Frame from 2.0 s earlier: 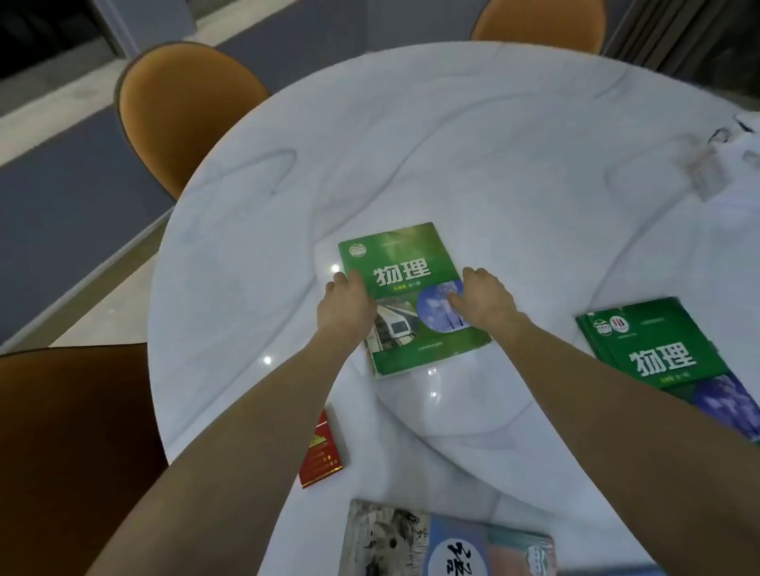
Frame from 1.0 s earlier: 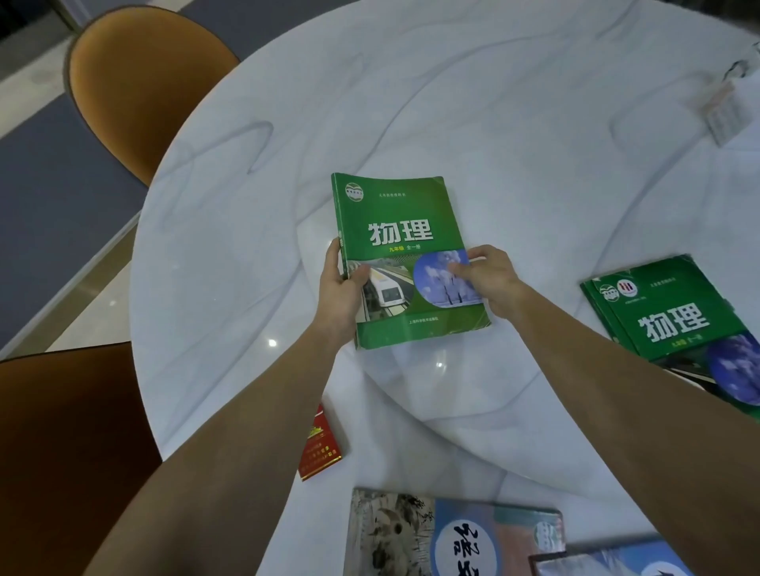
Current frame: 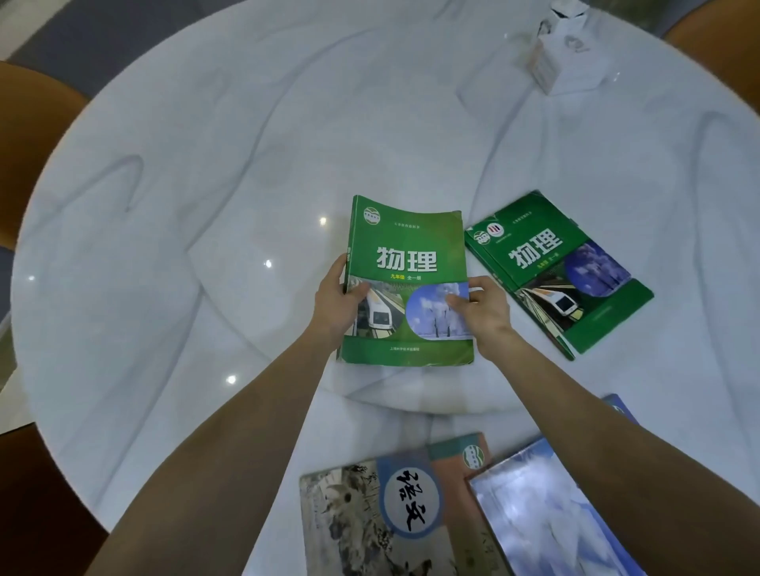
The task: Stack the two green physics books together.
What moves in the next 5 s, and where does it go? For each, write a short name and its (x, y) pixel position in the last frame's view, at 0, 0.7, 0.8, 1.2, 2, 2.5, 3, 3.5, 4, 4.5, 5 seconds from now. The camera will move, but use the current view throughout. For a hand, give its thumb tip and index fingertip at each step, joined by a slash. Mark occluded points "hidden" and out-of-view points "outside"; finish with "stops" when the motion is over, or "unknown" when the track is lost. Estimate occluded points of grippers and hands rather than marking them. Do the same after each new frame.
dark green physics book: (556, 272) (556, 272) (556, 272) (556, 272) (551, 274) (553, 273) (562, 261) (512, 257) (418, 276) (408, 290) (405, 292)
left hand: (363, 286)/(357, 256) (359, 293)/(348, 288) (368, 290)/(359, 285) (440, 283)/(435, 274) (525, 267)/(495, 259) (537, 273)/(508, 248) (538, 267)/(517, 220) (466, 258)/(443, 217) (370, 272)/(366, 241) (363, 278)/(358, 258) (358, 286)/(346, 285)
right hand: (450, 298)/(460, 288) (458, 303)/(466, 302) (465, 297)/(473, 294) (535, 280)/(539, 277) (575, 261)/(592, 246) (576, 262)/(591, 244) (601, 253)/(603, 246) (558, 257)/(556, 250) (468, 276)/(471, 269) (453, 285)/(455, 290) (451, 289)/(454, 301)

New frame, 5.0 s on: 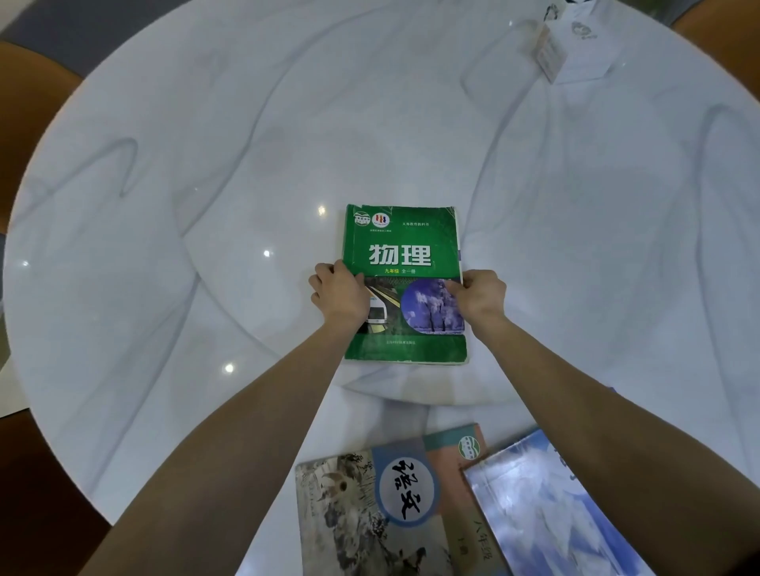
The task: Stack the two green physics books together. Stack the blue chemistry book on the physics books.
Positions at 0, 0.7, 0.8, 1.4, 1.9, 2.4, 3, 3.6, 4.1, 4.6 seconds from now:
blue chemistry book: (552, 512) (552, 512) (552, 512) (552, 512) (552, 512) (553, 476) (592, 438) (488, 299) (414, 266) (405, 280)
left hand: (356, 275)/(344, 274) (372, 270)/(364, 263) (392, 272)/(386, 263) (541, 353)/(533, 334) (574, 444)/(567, 421) (544, 449)/(540, 436) (553, 417)/(570, 393) (430, 293)/(434, 271) (357, 271)/(356, 252) (350, 283)/(344, 277)
right hand: (449, 280)/(452, 292) (469, 288)/(471, 295) (484, 298)/(485, 300) (608, 399)/(604, 396) (636, 517)/(640, 509) (612, 565)/(626, 563) (663, 527)/(696, 511) (558, 324)/(573, 305) (466, 268)/(473, 248) (455, 283)/(455, 272)

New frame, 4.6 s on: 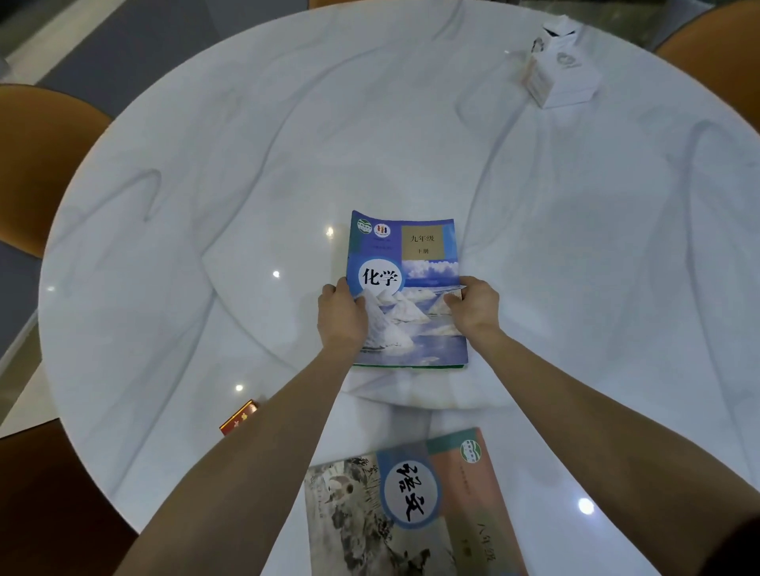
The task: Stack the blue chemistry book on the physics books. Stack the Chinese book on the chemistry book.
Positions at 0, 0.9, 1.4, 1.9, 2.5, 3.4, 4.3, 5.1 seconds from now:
blue chemistry book: (406, 292) (405, 297) (400, 303) (412, 349) stops
Chinese book with ink painting cover: (410, 515) (410, 515) (410, 515) (410, 515) (410, 515) (400, 516) (422, 453) (412, 290)
left hand: (355, 296)/(349, 290) (360, 304)/(346, 298) (356, 308)/(347, 297) (401, 359)/(403, 342) (406, 458)/(400, 425) (396, 473)/(407, 446) (382, 414)/(393, 383) (358, 275)/(354, 258)
right hand: (453, 293)/(454, 284) (457, 299)/(458, 307) (456, 309)/(466, 307) (474, 378)/(477, 370) (481, 552)/(481, 555) outside (501, 502)/(497, 502) (467, 275)/(468, 275)

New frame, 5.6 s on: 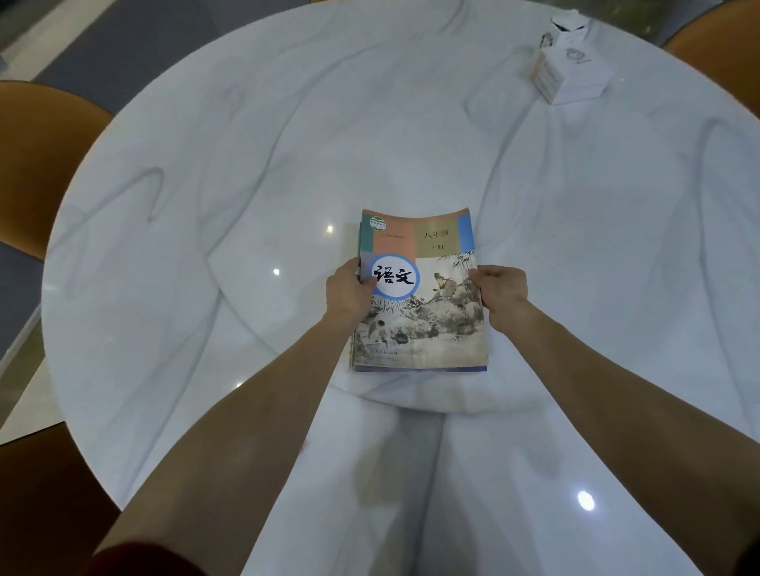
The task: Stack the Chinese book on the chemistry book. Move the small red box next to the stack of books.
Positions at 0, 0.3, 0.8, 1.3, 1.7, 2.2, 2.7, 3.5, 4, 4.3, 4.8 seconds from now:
small red box: (269, 471) (269, 471) (269, 471) (269, 471) (269, 471) (269, 471) (248, 464) (257, 427) (402, 380) (513, 372) (714, 375)
left hand: (369, 279)/(366, 266) (370, 284)/(362, 281) (366, 286)/(360, 287) (361, 288)/(356, 282) (337, 312)/(336, 291) (273, 399)/(259, 360) (289, 461)/(243, 413) (301, 433)/(269, 370) (423, 392)/(400, 316) (522, 395)/(504, 315) (687, 401)/(670, 329)
right hand: (471, 272)/(471, 274) (477, 280)/(474, 293) (472, 283)/(483, 293) (477, 278)/(479, 280) (432, 294)/(433, 286) (317, 369)/(321, 352) (272, 420)/(284, 404) (291, 395)/(295, 379) (420, 355)/(417, 339) (525, 350)/(523, 334) (699, 367)/(684, 351)

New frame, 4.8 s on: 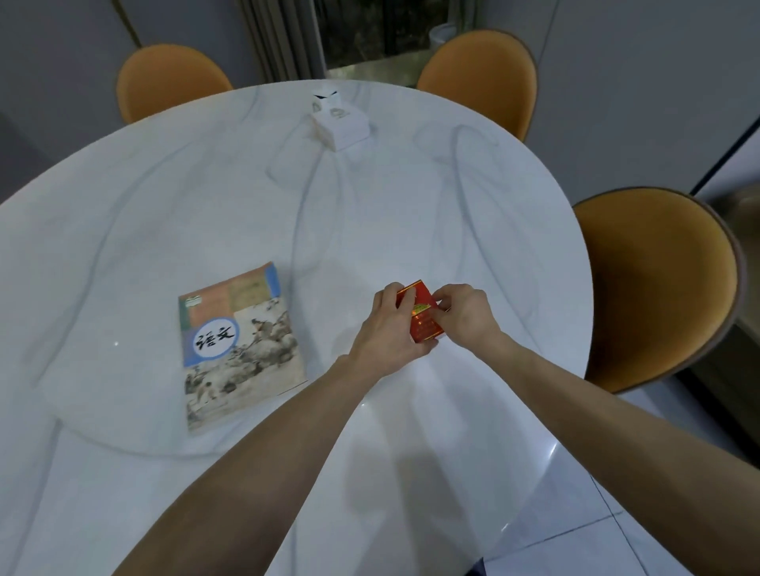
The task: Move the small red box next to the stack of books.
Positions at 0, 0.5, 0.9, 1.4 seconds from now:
small red box: (420, 312) (486, 287) stops
left hand: (437, 338)/(413, 290) (494, 307)/(480, 268) stops
right hand: (437, 309)/(431, 302) (499, 284)/(493, 280) stops

